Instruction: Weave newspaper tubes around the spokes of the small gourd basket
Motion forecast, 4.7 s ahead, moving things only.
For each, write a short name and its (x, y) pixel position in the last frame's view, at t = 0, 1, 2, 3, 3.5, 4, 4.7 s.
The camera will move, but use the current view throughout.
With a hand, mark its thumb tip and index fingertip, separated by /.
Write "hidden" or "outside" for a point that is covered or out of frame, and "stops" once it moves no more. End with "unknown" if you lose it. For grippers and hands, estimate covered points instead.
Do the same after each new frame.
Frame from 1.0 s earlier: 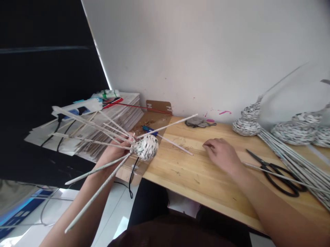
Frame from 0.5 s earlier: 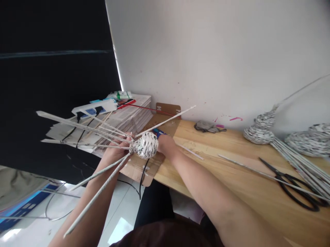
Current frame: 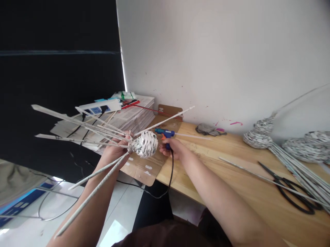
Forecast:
small woven newspaper gourd basket with spokes: (145, 145) hidden (201, 144) (200, 143) (199, 142) (200, 144) (200, 145)
blue hot glue gun: (167, 135) (229, 132) (226, 134) (226, 135) (227, 136) (227, 136) (231, 138)
right hand: (160, 141)/(162, 144) (232, 135)/(220, 140) (228, 139)/(223, 149) (226, 139)/(219, 145) (223, 141)/(223, 146) (222, 142)/(229, 153) (222, 143)/(225, 156)

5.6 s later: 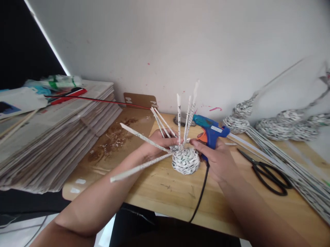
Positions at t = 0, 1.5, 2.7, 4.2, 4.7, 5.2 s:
small woven newspaper gourd basket with spokes: (186, 159) (178, 183) (173, 185) (170, 187) (171, 186) (175, 163)
blue hot glue gun: (211, 130) (148, 95) (137, 99) (151, 116) (183, 119) (222, 121)
left hand: (184, 141)/(179, 140) (187, 175)/(191, 167) (182, 183)/(187, 173) (179, 182)/(184, 174) (177, 186)/(185, 172) (178, 151)/(178, 149)
right hand: (194, 140)/(198, 139) (145, 113)/(147, 106) (138, 116)/(139, 113) (154, 126)/(154, 121) unknown

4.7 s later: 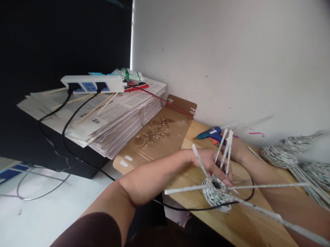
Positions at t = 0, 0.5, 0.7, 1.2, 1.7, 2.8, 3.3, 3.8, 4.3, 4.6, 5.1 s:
small woven newspaper gourd basket with spokes: (218, 193) (218, 173) (216, 168) (214, 160) (219, 156) (224, 154) (225, 157) (225, 159) (228, 161) (226, 162) (224, 165)
blue hot glue gun: (228, 134) (272, 150) (296, 150) (271, 162) (257, 171) (251, 171) (252, 170) (256, 170) (259, 171) stops
left hand: (231, 194)/(231, 185) (227, 164)/(223, 161) (221, 155)/(216, 153) (216, 147)/(210, 145) (220, 145)/(213, 142) (224, 143)/(216, 143) (224, 145)/(217, 144) (224, 144)/(216, 144) (229, 146)/(219, 146) (227, 146)/(219, 147) (225, 148)/(219, 150)

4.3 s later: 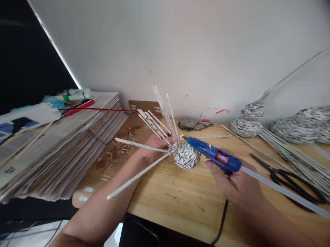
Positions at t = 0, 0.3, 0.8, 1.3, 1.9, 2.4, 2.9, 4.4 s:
small woven newspaper gourd basket with spokes: (186, 155) (186, 157) (185, 160) (185, 163) (183, 162) (183, 163) (183, 163) (181, 156)
right hand: (209, 162)/(210, 160) (208, 162)/(209, 161) (207, 164)/(207, 161) (208, 165)/(209, 165) (208, 166)/(211, 168) (209, 165)/(211, 168) (209, 165)/(211, 169) (210, 163)/(215, 167)

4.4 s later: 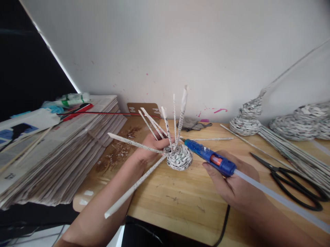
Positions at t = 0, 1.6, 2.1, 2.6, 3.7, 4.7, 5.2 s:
small woven newspaper gourd basket with spokes: (179, 157) (173, 137) (173, 137) (173, 138) (129, 134) (133, 136) (180, 147)
blue hot glue gun: (211, 158) hidden hidden (217, 156) (180, 151) (133, 156) (133, 152)
long rolled newspaper tube: (265, 155) (265, 155) (265, 155) (265, 155) (265, 155) (265, 155) (279, 162)
left hand: (178, 140)/(172, 141) (174, 143)/(178, 141) (174, 143)/(178, 140) (174, 142)/(177, 140) (108, 122)/(106, 123) (109, 120)/(108, 121) (172, 129)/(168, 129)

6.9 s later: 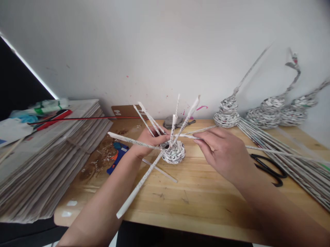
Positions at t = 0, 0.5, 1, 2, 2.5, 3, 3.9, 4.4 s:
long rolled newspaper tube: (263, 150) (261, 150) (253, 140) (244, 142) (241, 141) (238, 143) (240, 144) (242, 147)
left hand: (172, 137)/(169, 137) (173, 138)/(169, 137) (174, 140)/(171, 140) (175, 143)/(173, 141) (175, 142)/(173, 142) (175, 143)/(173, 143) (176, 143)/(175, 143) (177, 144)/(176, 145)
right hand: (198, 140)/(194, 138) (198, 141)/(194, 139) (199, 142)/(193, 139) (197, 142)/(189, 139) (196, 142)/(189, 139) (194, 144)/(187, 139) (193, 144)/(186, 142) (193, 146)/(185, 145)

